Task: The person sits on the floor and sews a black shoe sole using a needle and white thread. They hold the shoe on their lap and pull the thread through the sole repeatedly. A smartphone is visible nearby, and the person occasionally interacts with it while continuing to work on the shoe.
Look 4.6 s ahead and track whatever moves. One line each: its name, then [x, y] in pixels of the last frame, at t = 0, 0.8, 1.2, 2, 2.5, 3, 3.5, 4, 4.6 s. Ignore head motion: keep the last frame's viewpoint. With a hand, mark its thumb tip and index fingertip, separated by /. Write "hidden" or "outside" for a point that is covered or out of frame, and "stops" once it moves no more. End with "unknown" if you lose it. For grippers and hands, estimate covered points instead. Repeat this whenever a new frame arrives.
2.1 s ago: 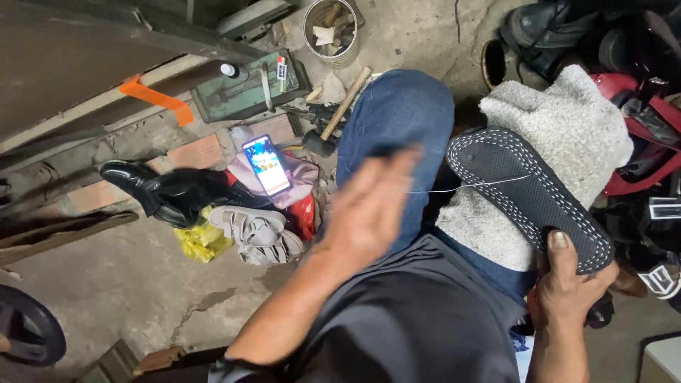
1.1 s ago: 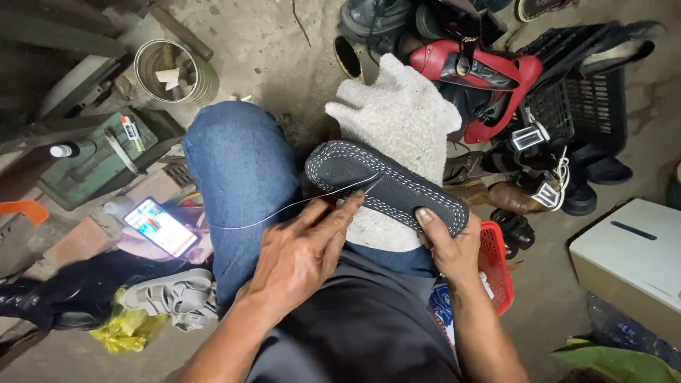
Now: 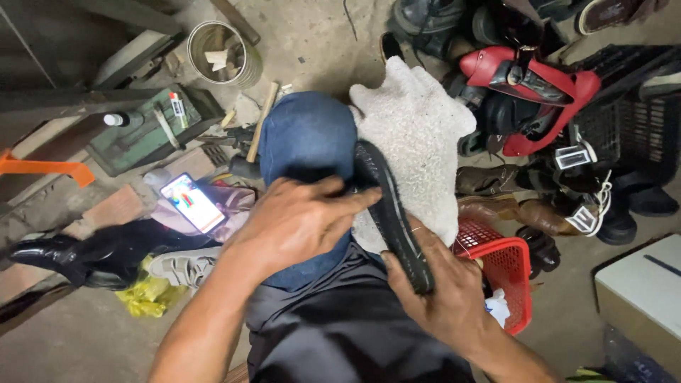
black shoe sole with white stitching: [392, 216] [378, 224] [375, 223] [367, 226] [369, 225] [366, 232] [394, 217] [378, 222] [373, 225]
wooden-handled sewing awl: [351, 191] [282, 218] [278, 214] [378, 206] [306, 219] [359, 233] [362, 225] [294, 278] [289, 193]
white thread: [392, 191] [397, 195] [252, 197] [388, 206] [333, 201] [349, 202] [355, 203] [329, 224] [329, 206]
left hand: [348, 217]/[378, 195] [345, 216]/[355, 204] [340, 210]/[351, 204] [356, 222]/[343, 208] [330, 230]/[296, 223] [351, 231]/[350, 228] [352, 217]/[343, 216] [305, 284]/[305, 282] [302, 218]/[299, 195]
right hand: [390, 260]/[409, 220] [404, 204]/[402, 189] [409, 240]/[406, 229] [403, 223]/[400, 184] [411, 235]/[403, 229] [363, 308]/[386, 210] [395, 282]/[413, 234] [412, 305]/[415, 232] [391, 215]/[393, 201]

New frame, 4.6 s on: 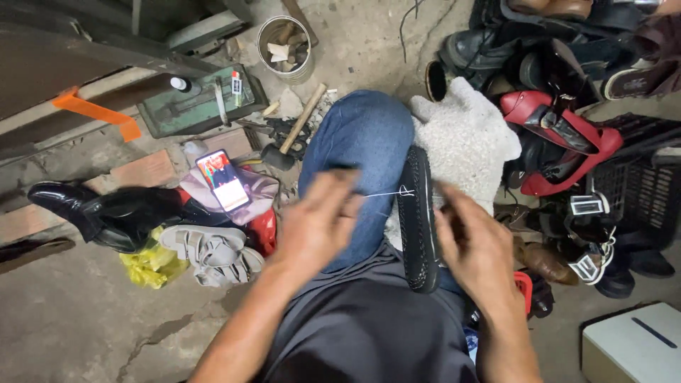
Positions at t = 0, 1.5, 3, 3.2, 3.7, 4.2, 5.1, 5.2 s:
black shoe sole with white stitching: [419, 219] [459, 204] [443, 212] [436, 213] [430, 214] [426, 215] stops
wooden-handled sewing awl: [346, 176] [430, 199] [402, 193] [382, 194] [334, 196] [351, 201] [384, 210] [403, 215]
white thread: [381, 195] [351, 201] hidden [318, 185] [454, 216] [443, 211] [401, 195] [405, 198]
left hand: [352, 201]/[356, 179] [412, 213]/[427, 196] [402, 212]/[434, 190] [399, 208]/[419, 189] [389, 207]/[411, 193] [417, 215]/[400, 203] [392, 210]/[384, 198] [401, 210]/[401, 196]
right hand: [438, 212]/[443, 200] [480, 234]/[476, 221] [485, 247]/[481, 221] [490, 200]/[514, 182] [489, 239]/[480, 234] [451, 227]/[450, 194] [416, 303]/[446, 227] [396, 278]/[438, 208]

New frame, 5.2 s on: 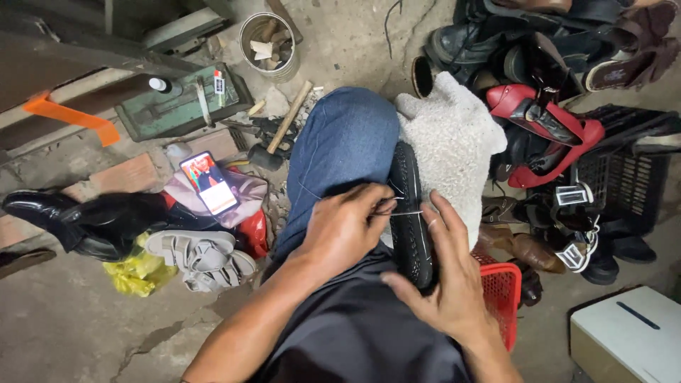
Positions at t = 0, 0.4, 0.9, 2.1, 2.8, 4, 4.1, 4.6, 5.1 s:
black shoe sole with white stitching: [411, 215] [419, 211] [421, 213] [441, 197] [438, 196] [421, 211] [419, 211] [417, 211] [401, 214]
wooden-handled sewing awl: [392, 215] [393, 218] [355, 232] [417, 199] [436, 192] [325, 207] [322, 205] [321, 202] [328, 195]
white thread: [394, 198] [398, 200] [390, 203] [328, 202] [354, 198] [297, 185] [296, 185] [299, 184] [368, 196]
left hand: [390, 210]/[389, 196] [393, 212]/[384, 218] [362, 236]/[354, 241] [395, 215]/[416, 194] [407, 215]/[433, 202] [390, 217]/[407, 191] [386, 212]/[401, 193] [382, 210]/[396, 200] [374, 222]/[318, 206]
right hand: [387, 279]/[427, 207] [413, 262]/[434, 241] [420, 289]/[442, 244] [477, 227]/[468, 236] [476, 221]/[470, 236] [442, 210]/[455, 183] [441, 218]/[440, 206] [435, 215]/[430, 196] [436, 230]/[441, 193]

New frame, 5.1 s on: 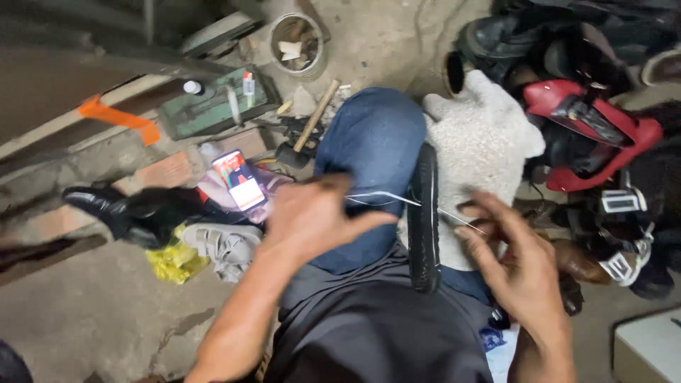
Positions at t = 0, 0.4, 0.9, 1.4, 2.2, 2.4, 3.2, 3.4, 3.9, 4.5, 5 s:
black shoe sole with white stitching: [425, 218] [427, 217] [448, 211] [454, 208] [446, 215] [456, 210] [467, 209] [469, 209] [472, 209] stops
wooden-handled sewing awl: [351, 196] [373, 220] [412, 251] [411, 222] [209, 205] hidden hidden hidden hidden hidden hidden
white thread: [392, 198] [406, 199] [425, 215] [436, 200] [381, 204] [377, 204] [381, 206] [384, 205] [387, 206] stops
left hand: [397, 225]/[341, 207] [391, 223]/[364, 229] [421, 248]/[410, 255] [424, 224]/[422, 220] [224, 206]/[208, 196] [234, 196]/[202, 173] [215, 182]/[211, 175] [215, 181]/[211, 175] [236, 183]/[211, 175] [225, 178]/[212, 175] [234, 181]/[213, 176]
right hand: [462, 236]/[469, 198] [515, 291]/[506, 295] [440, 275]/[467, 236] [450, 274]/[479, 261] [440, 276]/[470, 216] [470, 259]/[476, 228] [488, 252]/[486, 231] [489, 251]/[489, 233] [494, 251]/[491, 238] [503, 255]/[505, 267] [501, 252]/[502, 263]

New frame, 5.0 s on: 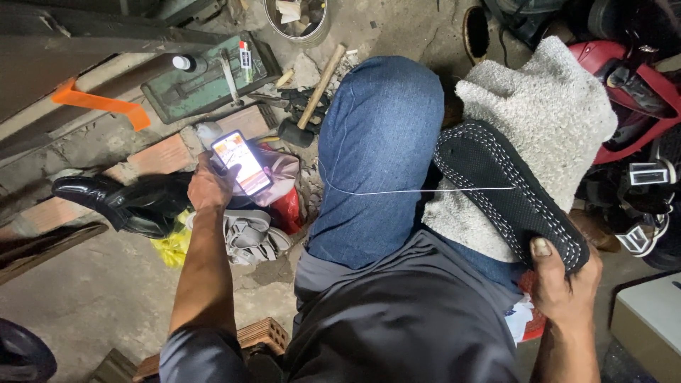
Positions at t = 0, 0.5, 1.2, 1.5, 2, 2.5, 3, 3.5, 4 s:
left hand: [238, 164]/[214, 159] [227, 159]/[214, 158] [227, 161]/[214, 157] [230, 172]/[221, 164] [239, 169]/[217, 166] [248, 181]/[219, 170] [249, 178]/[221, 171] [235, 178]/[222, 176] [246, 179]/[224, 180]
right hand: [542, 243]/[539, 252] [542, 241]/[537, 235] [543, 242]/[542, 256] [545, 242]/[542, 259] [548, 243]/[542, 230] [548, 241]/[544, 234] [549, 241]/[543, 237] [550, 240]/[550, 258] [548, 239]/[545, 238]

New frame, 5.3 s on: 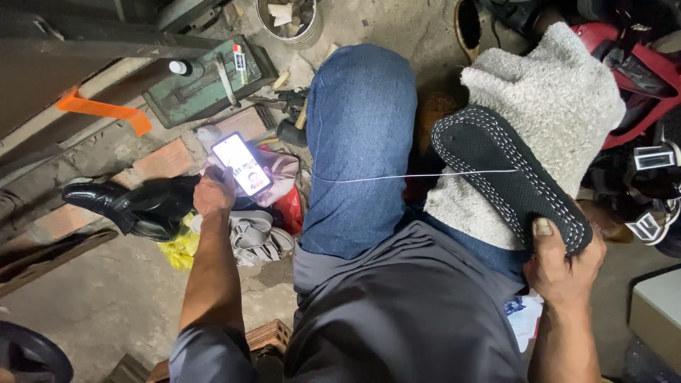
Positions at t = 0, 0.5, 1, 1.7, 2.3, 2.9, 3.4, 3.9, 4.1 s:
black shoe sole with white stitching: [512, 179] [512, 178] [513, 178] [514, 177] [532, 184] [516, 183] [519, 184] [512, 192] [499, 191]
wooden-handled sewing awl: hidden hidden hidden hidden [479, 173] [543, 191] [531, 191] [493, 184] [464, 173]
white thread: [410, 176] [409, 174] [410, 174] [410, 172] [454, 176] [425, 175] [423, 175] [494, 181] [514, 198]
left hand: [229, 166]/[222, 180] [236, 166]/[223, 184] [229, 163]/[214, 183] [225, 175]/[229, 184] [464, 195]/[483, 158] [504, 216]/[540, 192] [487, 216]/[532, 190] [459, 211]/[496, 185] [454, 197]/[487, 176]
right hand: [543, 222]/[542, 233] [545, 222]/[546, 234] [545, 221]/[545, 240] [546, 219]/[545, 224] [578, 215]/[568, 232] [567, 222]/[545, 216] [567, 222]/[551, 225] [522, 235]/[538, 203] [497, 231]/[515, 198]

